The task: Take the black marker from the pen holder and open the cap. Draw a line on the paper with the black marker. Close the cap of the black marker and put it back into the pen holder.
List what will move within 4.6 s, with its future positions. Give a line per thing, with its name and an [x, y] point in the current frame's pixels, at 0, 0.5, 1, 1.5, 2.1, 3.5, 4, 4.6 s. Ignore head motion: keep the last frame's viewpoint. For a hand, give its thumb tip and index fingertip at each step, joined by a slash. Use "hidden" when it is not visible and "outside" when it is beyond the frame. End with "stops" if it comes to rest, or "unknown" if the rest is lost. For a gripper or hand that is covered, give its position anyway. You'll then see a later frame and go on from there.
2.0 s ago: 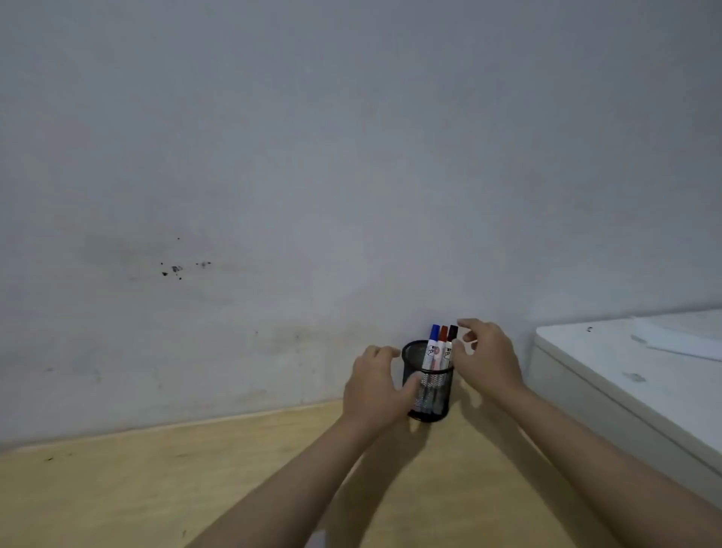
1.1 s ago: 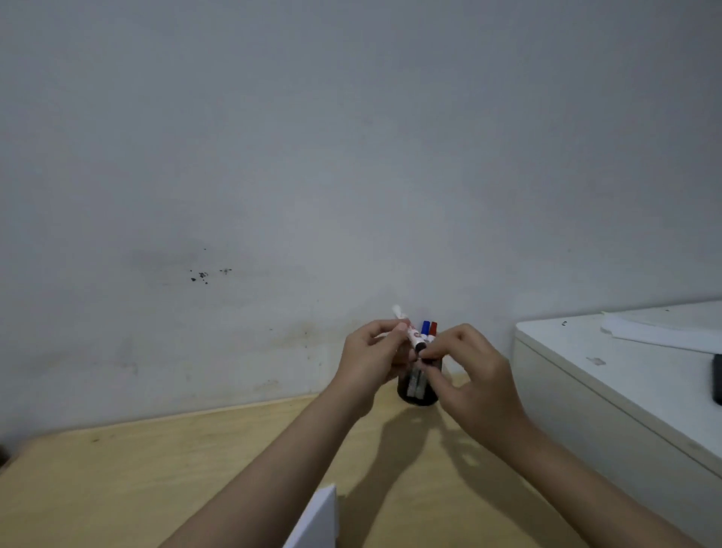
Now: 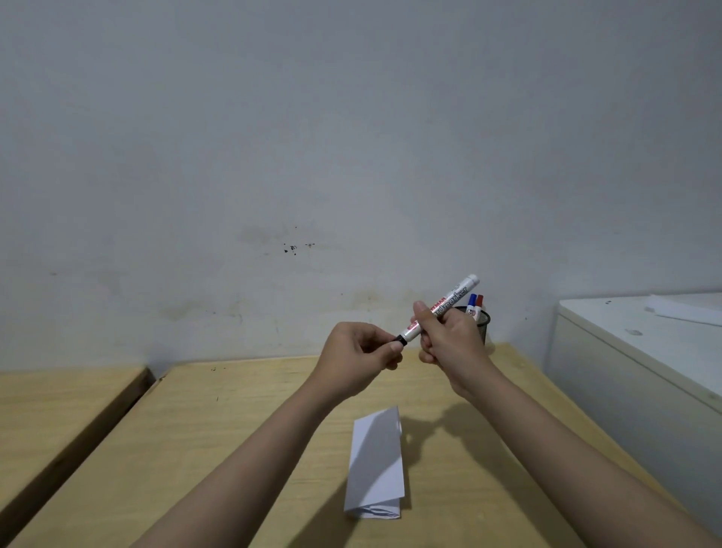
black marker: [430, 316] [448, 306] [434, 336] [426, 357] [397, 400] [409, 398] [418, 375] [423, 365]
black marker cap: [394, 343] [369, 351] [343, 395] [344, 390] [344, 390] [343, 391] [355, 371] [368, 370]
folded white paper: [376, 464] [376, 464] [376, 464] [381, 478] [395, 481] [389, 461] stops
left hand: [399, 342]/[400, 348] [368, 349]/[377, 356] [338, 394]/[347, 380] [358, 432]/[355, 401] [372, 467]/[359, 438] [347, 402]/[351, 386] [354, 377]/[355, 369] [365, 373]/[370, 365]
right hand: [415, 301]/[412, 324] [429, 302]/[422, 315] [415, 337]/[413, 346] [393, 348]/[402, 356] [365, 395]/[382, 406] [386, 385]/[391, 397] [396, 355]/[397, 375] [395, 345]/[405, 367]

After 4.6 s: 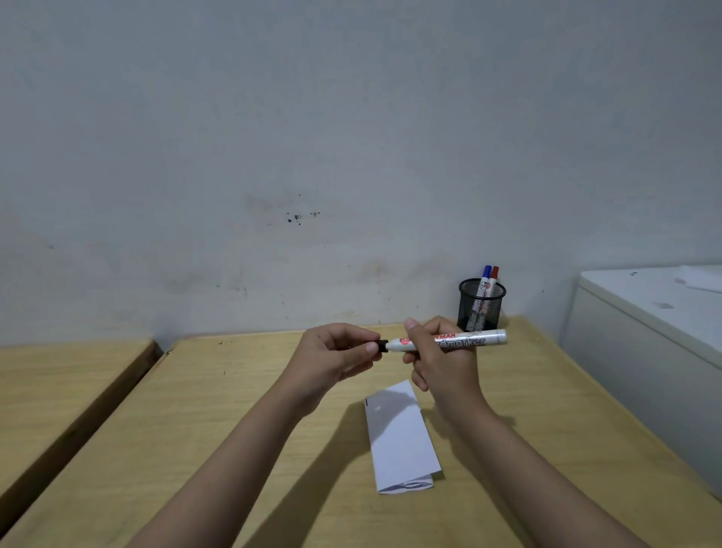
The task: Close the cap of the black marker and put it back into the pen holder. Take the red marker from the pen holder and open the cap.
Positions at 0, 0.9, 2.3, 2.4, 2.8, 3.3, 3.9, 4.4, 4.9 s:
black marker: [438, 341] [437, 325] [486, 298] stops
black marker cap: [378, 346] [408, 316] [494, 271] stops
red marker: [487, 297] [487, 297] [487, 297] [481, 294] [475, 274] [450, 288] [456, 298] [476, 303] [452, 345]
red marker cap: [494, 272] [494, 272] [494, 272] [488, 269] [474, 269] [425, 322] [413, 324] [346, 352] [351, 379]
left hand: [375, 349]/[380, 341] [411, 313]/[407, 308] [483, 287]/[468, 286] [483, 290]/[466, 299] [451, 260]/[465, 269] [432, 307]/[438, 301] [421, 326]/[422, 326] [349, 357]/[354, 347] [353, 387]/[348, 361]
right hand: [407, 320]/[417, 343] [426, 331]/[433, 314] [487, 268]/[492, 266] [482, 270]/[484, 268] [477, 274]/[483, 265] [465, 284]/[466, 298] [429, 288]/[426, 309] [445, 299]/[443, 319] [402, 333]/[424, 347]

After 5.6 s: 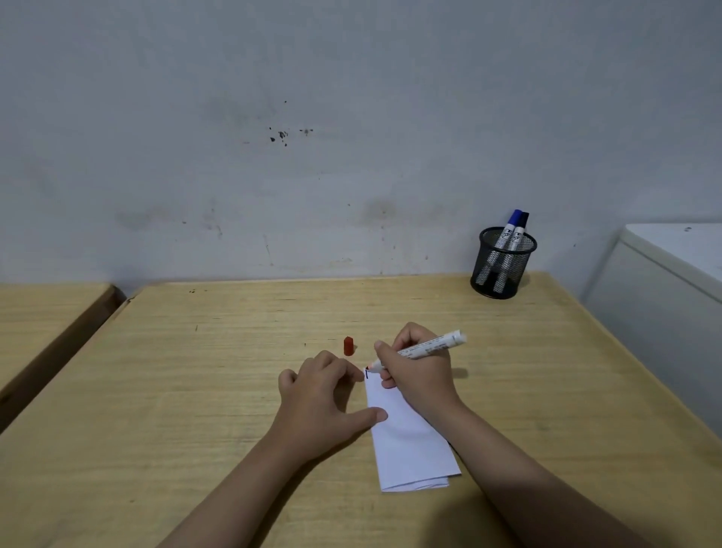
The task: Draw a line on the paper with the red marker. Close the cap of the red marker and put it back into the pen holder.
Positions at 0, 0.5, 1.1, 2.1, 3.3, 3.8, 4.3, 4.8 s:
red marker: [420, 350] [415, 347] [430, 347] [462, 328] [535, 249] [535, 220] [516, 251] [516, 251]
red marker cap: [349, 346] [349, 346] [349, 346] [379, 329] [538, 202] [548, 191] [527, 220] [527, 220]
blue marker: [498, 247] [498, 247] [498, 247] [498, 247] [498, 247] [498, 247] [502, 243] [515, 210]
blue marker cap: [516, 217] [516, 217] [516, 217] [516, 217] [516, 217] [516, 217] [516, 215] [516, 197]
left hand: [388, 412]/[366, 376] [387, 414]/[370, 377] [382, 399]/[357, 365] [375, 334]/[382, 321] [480, 216]/[462, 226] [508, 235]/[495, 223] [509, 238]/[491, 228] [476, 204]/[486, 209]
right hand: [379, 344]/[397, 358] [382, 349]/[398, 359] [389, 333]/[405, 351] [424, 292]/[430, 324] [525, 231]/[544, 173] [537, 209]/[548, 187] [513, 218]/[521, 210] [510, 202]/[524, 194]

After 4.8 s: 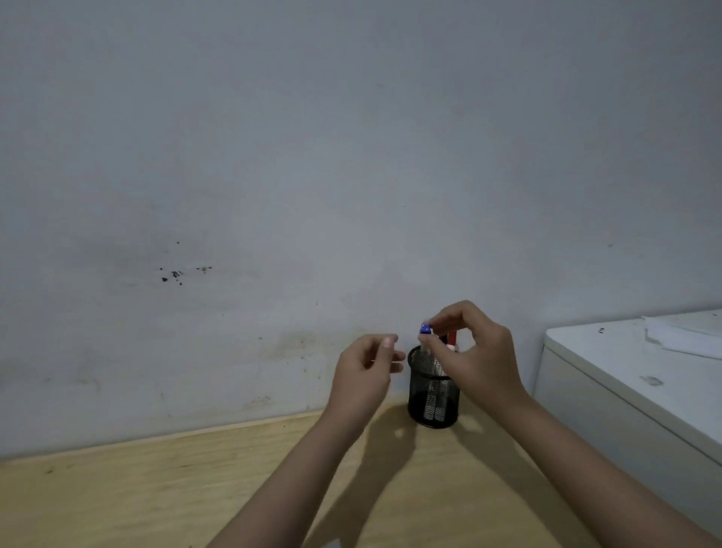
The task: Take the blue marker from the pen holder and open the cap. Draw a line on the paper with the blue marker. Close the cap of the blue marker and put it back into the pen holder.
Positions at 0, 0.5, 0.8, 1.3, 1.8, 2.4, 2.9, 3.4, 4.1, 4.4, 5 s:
blue marker: [426, 348] [356, 438] [355, 460] [407, 443] [412, 462] [345, 517] [343, 527] [338, 525] [374, 514] [390, 537] outside
blue marker cap: [426, 330] [320, 465] [257, 530] [213, 538] outside outside outside outside [239, 547] outside outside
left hand: [390, 337]/[402, 340] [323, 451]/[335, 444] [262, 518]/[271, 500] [212, 532]/[215, 546] outside/[245, 511] outside outside outside outside/[261, 501] outside outside
right hand: [423, 335]/[433, 328] [356, 465]/[383, 483] [321, 473]/[320, 503] [362, 442]/[344, 470] [367, 476]/[364, 510] [278, 522]/[306, 546] [283, 539]/outside outside [311, 489]/[329, 519] [325, 515]/outside outside

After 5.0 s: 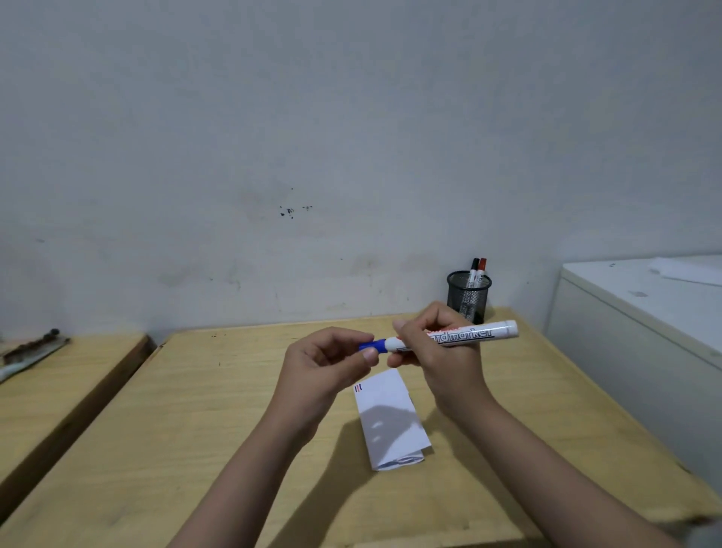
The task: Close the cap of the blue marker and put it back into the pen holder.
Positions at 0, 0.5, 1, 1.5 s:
blue marker: [441, 338] [438, 322] [419, 315] [506, 244]
blue marker cap: [372, 347] [372, 338] [394, 303] [524, 215]
left hand: [378, 356]/[377, 343] [379, 343]/[379, 333] [400, 303]/[398, 287] [458, 280]/[445, 267]
right hand: [396, 317]/[415, 338] [387, 303]/[412, 327] [404, 324]/[403, 295] [507, 225]/[528, 205]

